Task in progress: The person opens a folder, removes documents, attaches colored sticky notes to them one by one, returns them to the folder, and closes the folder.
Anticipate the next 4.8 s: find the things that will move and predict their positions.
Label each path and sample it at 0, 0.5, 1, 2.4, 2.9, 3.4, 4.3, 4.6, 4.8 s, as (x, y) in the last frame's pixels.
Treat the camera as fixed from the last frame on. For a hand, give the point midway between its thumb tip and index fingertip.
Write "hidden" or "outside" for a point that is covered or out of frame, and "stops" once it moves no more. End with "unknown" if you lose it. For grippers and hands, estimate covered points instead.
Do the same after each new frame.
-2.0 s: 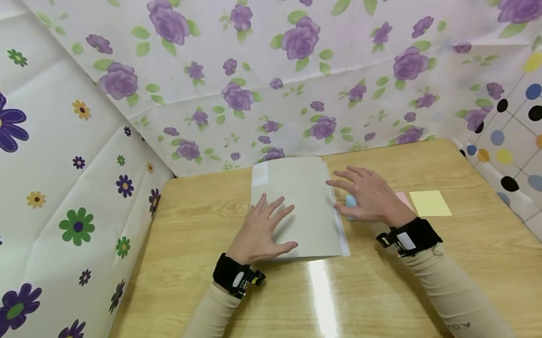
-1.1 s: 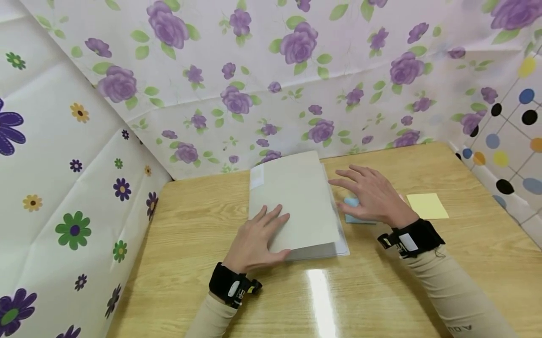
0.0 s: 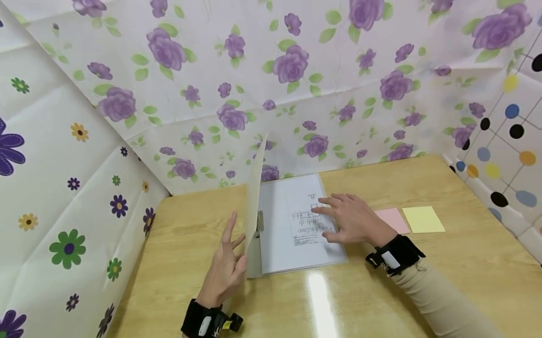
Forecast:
left hand: (237, 232) (229, 235) (211, 237) (263, 255) (270, 259) stops
right hand: (314, 220) (312, 221) (308, 239) (311, 243) (311, 244) (307, 239) (253, 224) (255, 233) (254, 234)

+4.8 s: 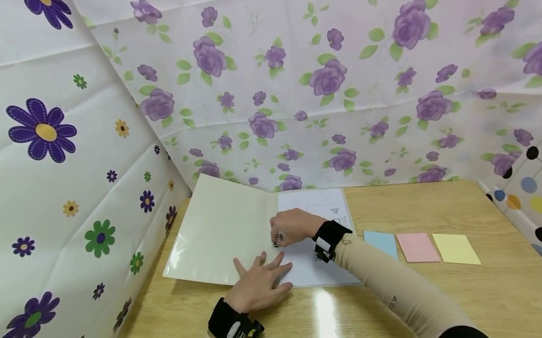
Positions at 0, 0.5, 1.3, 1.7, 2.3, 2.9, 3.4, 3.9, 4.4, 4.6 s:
right hand: (275, 244) (275, 246) (274, 244) (274, 244) (275, 241) (275, 244) (278, 245) (274, 210) (287, 213) (287, 214)

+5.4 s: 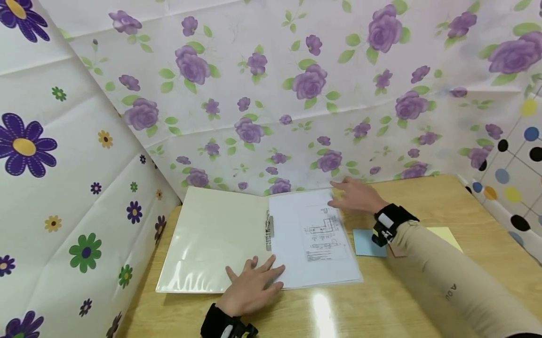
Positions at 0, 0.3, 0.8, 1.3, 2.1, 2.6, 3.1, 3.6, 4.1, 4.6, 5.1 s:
cream folder with metal clip: (264, 239) (252, 242) (239, 244) stops
stack of white printed documents: (311, 238) (311, 238) (311, 238) (311, 238) (275, 238) (275, 236) (290, 233) (333, 242) (332, 278) stops
left hand: (281, 272) (268, 273) (253, 272) (253, 273) (253, 273) (253, 273) (253, 267) (254, 268) (256, 268) (260, 267) (266, 265)
right hand: (325, 192) (334, 194) (329, 193) (309, 206) (296, 213) (287, 220) (301, 220) (340, 225) (339, 257) (358, 263) (379, 222)

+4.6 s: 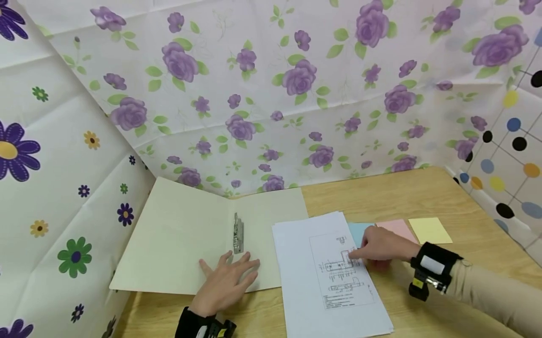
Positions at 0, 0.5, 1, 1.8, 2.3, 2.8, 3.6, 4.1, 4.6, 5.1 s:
blue sticky note pad: (361, 234) (361, 234) (361, 234) (364, 228) (366, 224) (367, 225) (369, 223) (337, 218) (318, 227) (317, 227)
single blue sticky note: hidden hidden hidden hidden hidden hidden hidden (356, 212) (339, 220) (340, 222)
left hand: (255, 264) (261, 262) (262, 250) (261, 246) (259, 242) (257, 240) (253, 236) (282, 222) (304, 228) (299, 229)
right hand: (351, 256) (371, 215) (354, 225) (358, 232) (360, 232) (362, 230) (369, 224) (343, 218) (325, 227) (327, 227)

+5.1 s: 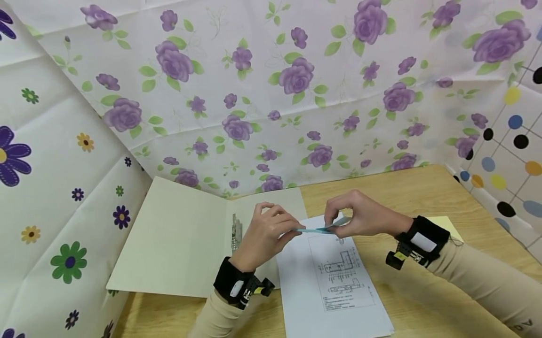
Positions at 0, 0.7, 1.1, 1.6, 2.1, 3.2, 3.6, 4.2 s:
blue sticky note pad: (315, 230) (299, 230) (268, 238) (240, 274) (254, 296) (256, 314) stops
single blue sticky note: (339, 223) (335, 223) (346, 219) (346, 220) (348, 220) (346, 223) (339, 211) (321, 222)
left hand: (297, 231) (277, 230) (252, 237) (224, 277) (239, 300) (260, 294) (270, 233) (297, 219)
right hand: (325, 228) (337, 220) (342, 219) (342, 219) (343, 219) (339, 221) (331, 209) (315, 215)

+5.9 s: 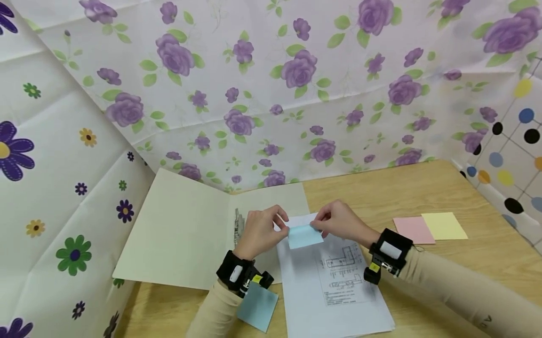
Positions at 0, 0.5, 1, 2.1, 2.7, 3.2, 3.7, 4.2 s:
single blue sticky note: (304, 234) (298, 239) (297, 241) (297, 242) (296, 250) (294, 252) (298, 250) (299, 250)
left hand: (282, 223) (279, 229) (280, 229) (281, 234) (284, 235) (282, 242) stops
right hand: (310, 224) (303, 231) (304, 232) (305, 232) (292, 238) (289, 246) (304, 245) (309, 242)

